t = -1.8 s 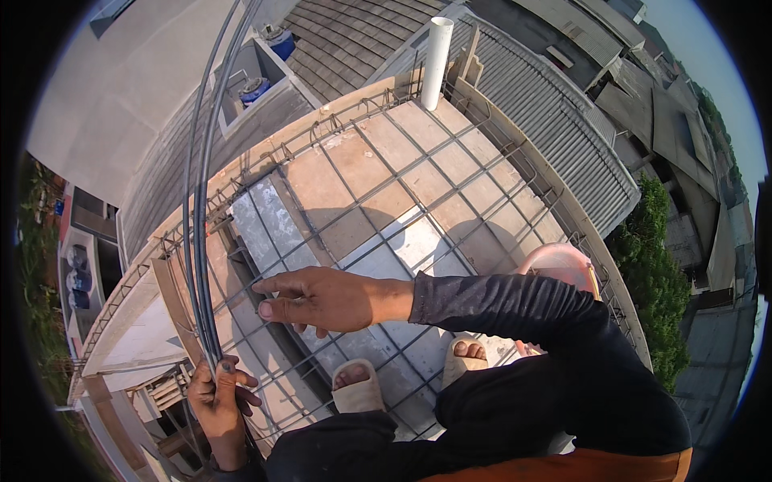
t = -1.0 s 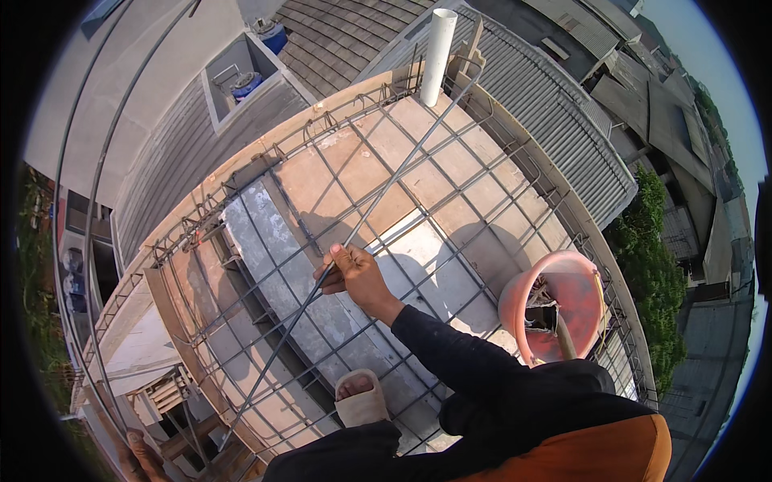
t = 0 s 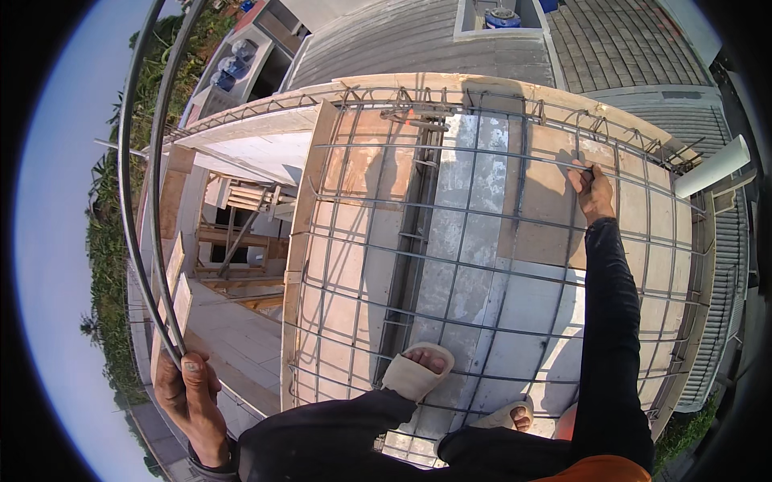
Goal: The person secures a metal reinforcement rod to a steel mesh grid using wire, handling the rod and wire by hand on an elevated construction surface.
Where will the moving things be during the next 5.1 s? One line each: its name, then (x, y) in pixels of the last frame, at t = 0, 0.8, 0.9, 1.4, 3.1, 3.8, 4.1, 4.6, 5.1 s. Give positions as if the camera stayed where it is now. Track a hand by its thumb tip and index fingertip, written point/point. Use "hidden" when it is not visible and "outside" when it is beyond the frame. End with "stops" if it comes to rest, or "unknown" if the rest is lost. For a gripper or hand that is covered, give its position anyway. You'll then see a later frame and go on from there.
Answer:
steel rebar rod with hooked ends: (531, 158) (524, 140) (524, 141) (538, 159) (525, 144) stops
steel rebar rod with hooked ends: (157, 241) (176, 246) (177, 246) (134, 195) (154, 275) (128, 217) (138, 228) (145, 221) (154, 213)
steel rebar rod with hooked ends: (130, 241) (156, 247) (157, 247) (119, 193) (140, 278) (117, 218) (124, 227) (132, 222) (142, 216)
steel rebar rod with hooked ends: (513, 214) (513, 214) (513, 214) (513, 214) (503, 205) (507, 203) (505, 196) (513, 192) (513, 192)
left hand: (185, 352)/(201, 358) (195, 338)/(212, 352) (199, 339)/(215, 354) (195, 342)/(202, 337) (195, 352)/(218, 354) (189, 334)/(199, 344) (197, 337)/(208, 356) (208, 337)/(230, 355) (216, 329)/(234, 341)
right hand: (598, 164)/(585, 164) (594, 153)/(581, 149) (592, 154)/(580, 150) (578, 160)/(566, 161) (509, 212)/(511, 207) (500, 205)/(501, 205) (497, 205)/(497, 204) (480, 265)/(487, 258) (487, 263)/(485, 259)

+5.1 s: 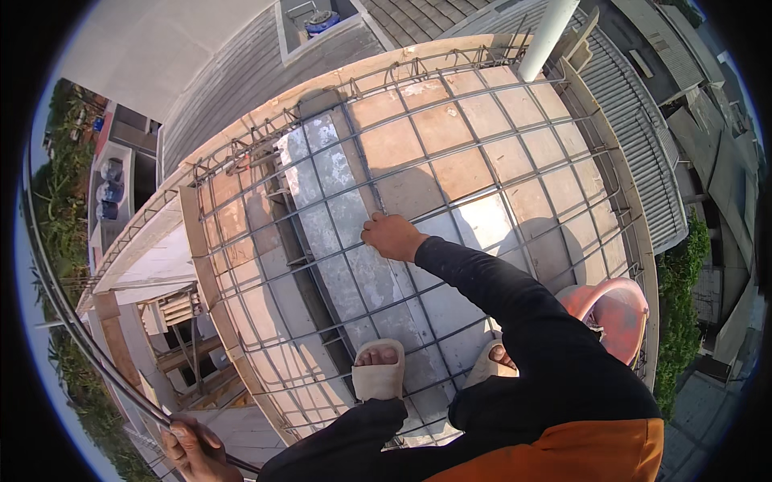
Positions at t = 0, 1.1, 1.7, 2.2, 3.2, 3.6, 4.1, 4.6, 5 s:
steel rebar rod with hooked ends: (87, 343) (124, 400) (139, 411) (136, 416) (145, 453) (142, 447) (125, 375) (125, 292) (137, 422)
steel rebar rod with hooked ends: (81, 349) (121, 409) (135, 419) (133, 424) (145, 459) (140, 451) (119, 379) (115, 297) (123, 421)
steel rebar rod with hooked ends: hidden (397, 298) (396, 294) (390, 298) (389, 350) (400, 337) (400, 326) hidden hidden
left hand: (169, 414)/(191, 420) (168, 438)/(187, 430) (174, 442)/(192, 434) (172, 444)/(191, 436) (179, 473)/(195, 463) (172, 463)/(189, 453) (183, 440)/(192, 448) (200, 390)/(223, 398) outside
right hand: (378, 244)/(373, 242) (384, 309)/(387, 303) (386, 303)/(387, 298) (380, 308)/(379, 301) (343, 373)/(342, 367) (332, 358)/(335, 356) (327, 367)/(327, 363) (399, 323)/(403, 314) (531, 415)/(534, 403)

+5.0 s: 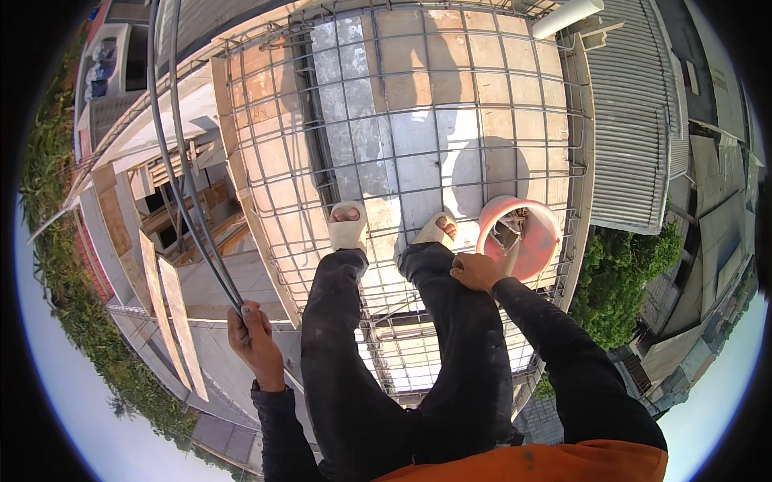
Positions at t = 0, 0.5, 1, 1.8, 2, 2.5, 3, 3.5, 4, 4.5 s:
steel rebar rod with hooked ends: (203, 229) (277, 295) (266, 332) (279, 321) (275, 320) (276, 374) (281, 404) (323, 386) (342, 382) (342, 384)
steel rebar rod with hooked ends: (191, 231) (264, 301) (263, 334) (274, 324) (270, 323) (272, 377) (278, 408) (319, 390) (337, 387) (337, 389)
left hand: (245, 305)/(258, 311) (295, 382)/(303, 389) (308, 397)/(316, 399) (312, 395)/(322, 399) (313, 393)/(323, 397) (317, 426)/(327, 431) (329, 445)/(338, 445) (372, 442)/(378, 440) (380, 440)/(385, 438) (371, 438)/(377, 437)
right hand: (452, 271)/(457, 266) (393, 246)/(398, 243) (336, 245)/(334, 239) (341, 249)/(343, 239) (375, 271)/(383, 260) (425, 297)/(435, 291) (408, 282)/(413, 275) (342, 270)/(342, 263) (335, 271)/(332, 263) (346, 284)/(349, 280)

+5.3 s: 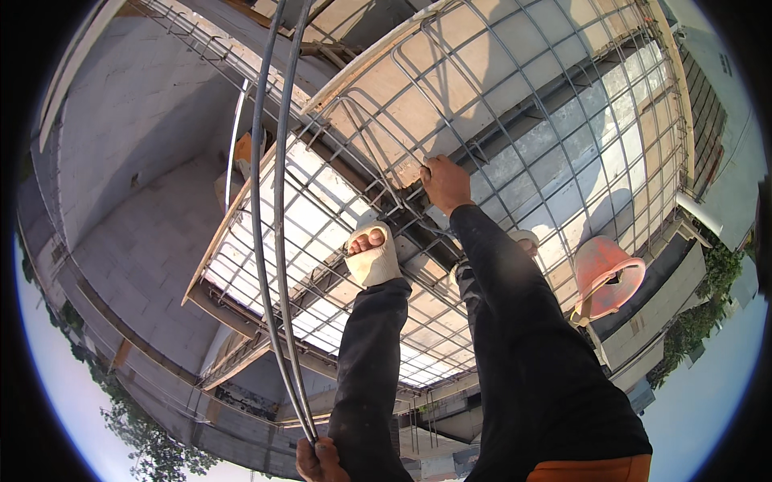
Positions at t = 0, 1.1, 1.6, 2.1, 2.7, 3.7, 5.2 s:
steel rebar rod with hooked ends: (285, 289) (297, 290) (297, 291) (318, 368) (336, 476) outside outside
steel rebar rod with hooked ends: (264, 289) (279, 287) (286, 288) (302, 368) (329, 474) outside outside
left hand: (321, 441)/(325, 438) (317, 431)/(325, 435) (316, 416)/(321, 421) (324, 455)/(326, 456) outside outside outside
right hand: (424, 170)/(429, 169) (460, 207)/(463, 198) (457, 263)/(466, 260) (540, 353)/(539, 348) (540, 448)/(544, 424) (619, 406)/(625, 368) outside

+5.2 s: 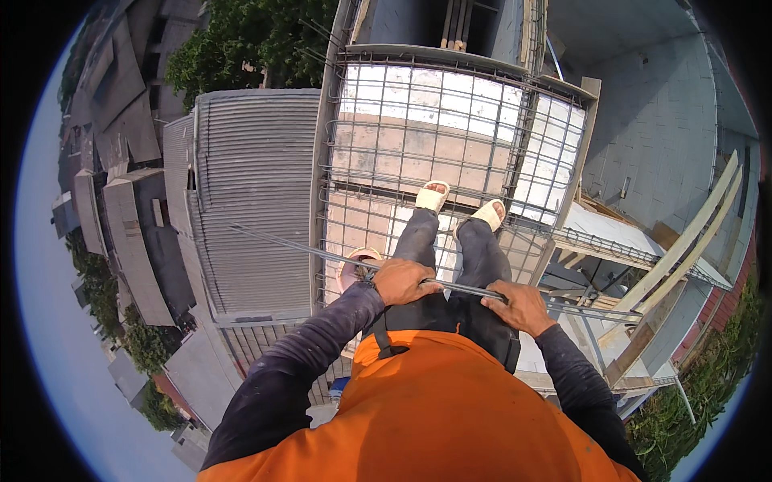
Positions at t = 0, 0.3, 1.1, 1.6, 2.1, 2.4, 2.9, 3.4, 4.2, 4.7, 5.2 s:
steel rebar rod with hooked ends: (446, 286) (466, 279) (475, 275) (461, 263) (438, 259) (461, 213) (497, 107) (476, 86) (472, 74) (461, 80) (445, 82)
steel rebar rod with hooked ends: (444, 283) (462, 291) (489, 301) (466, 279) (419, 269) (383, 260) (381, 206) (393, 182) (447, 178) (399, 192) (394, 201)
left hand: (440, 289)/(427, 283) (462, 292)/(445, 282) (472, 296)/(456, 276) (384, 246)/(399, 243) (333, 250)/(353, 249) (314, 256)/(329, 257) (334, 212)/(349, 210) (346, 190)/(357, 186) (358, 172)/(364, 167) (346, 201)/(354, 194) (340, 213)/(349, 206)
right hand: (487, 302)/(493, 293) (507, 308)/(513, 296) (530, 310)/(534, 301) (503, 296)/(507, 294) (459, 278)/(464, 277) (468, 238)/(477, 235) (498, 117)/(505, 117) (498, 99)/(503, 99) (496, 92)/(502, 90) (487, 96)/(488, 91) (484, 103)/(479, 98)

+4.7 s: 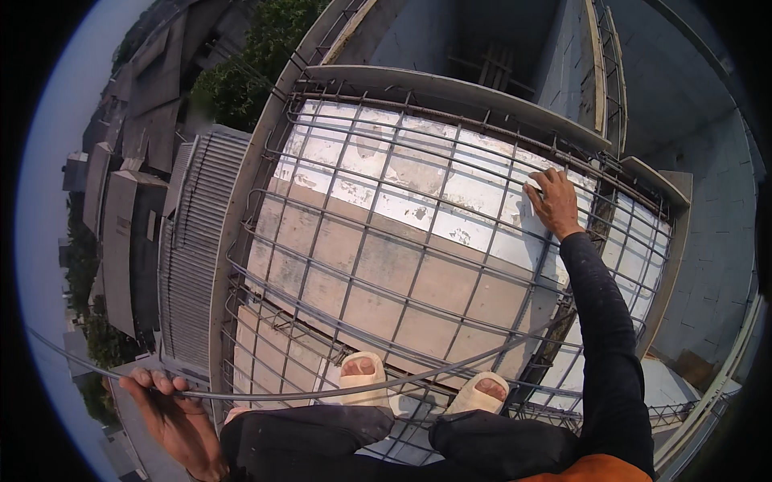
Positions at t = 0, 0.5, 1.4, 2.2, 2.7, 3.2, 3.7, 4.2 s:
steel rebar rod with hooked ends: (482, 166) (460, 167) (480, 183) (465, 165) stops
steel rebar rod with hooked ends: (277, 396) (263, 411) (388, 378) (379, 394) (239, 424) (236, 427) (238, 426) (241, 423)
left hand: (127, 389)/(146, 382) (132, 401)/(150, 394) (141, 365)/(161, 355) (128, 387)/(145, 379) (130, 420)/(151, 418) (130, 425)/(150, 421) (129, 425)/(150, 422) (130, 415)/(148, 412)
right hand: (534, 187)/(537, 177) (527, 201)/(519, 190) (512, 212)/(517, 204) (514, 241)/(512, 235) (505, 231)/(490, 219) (505, 241)/(488, 228) (497, 238)/(491, 227) (503, 274)/(498, 266)

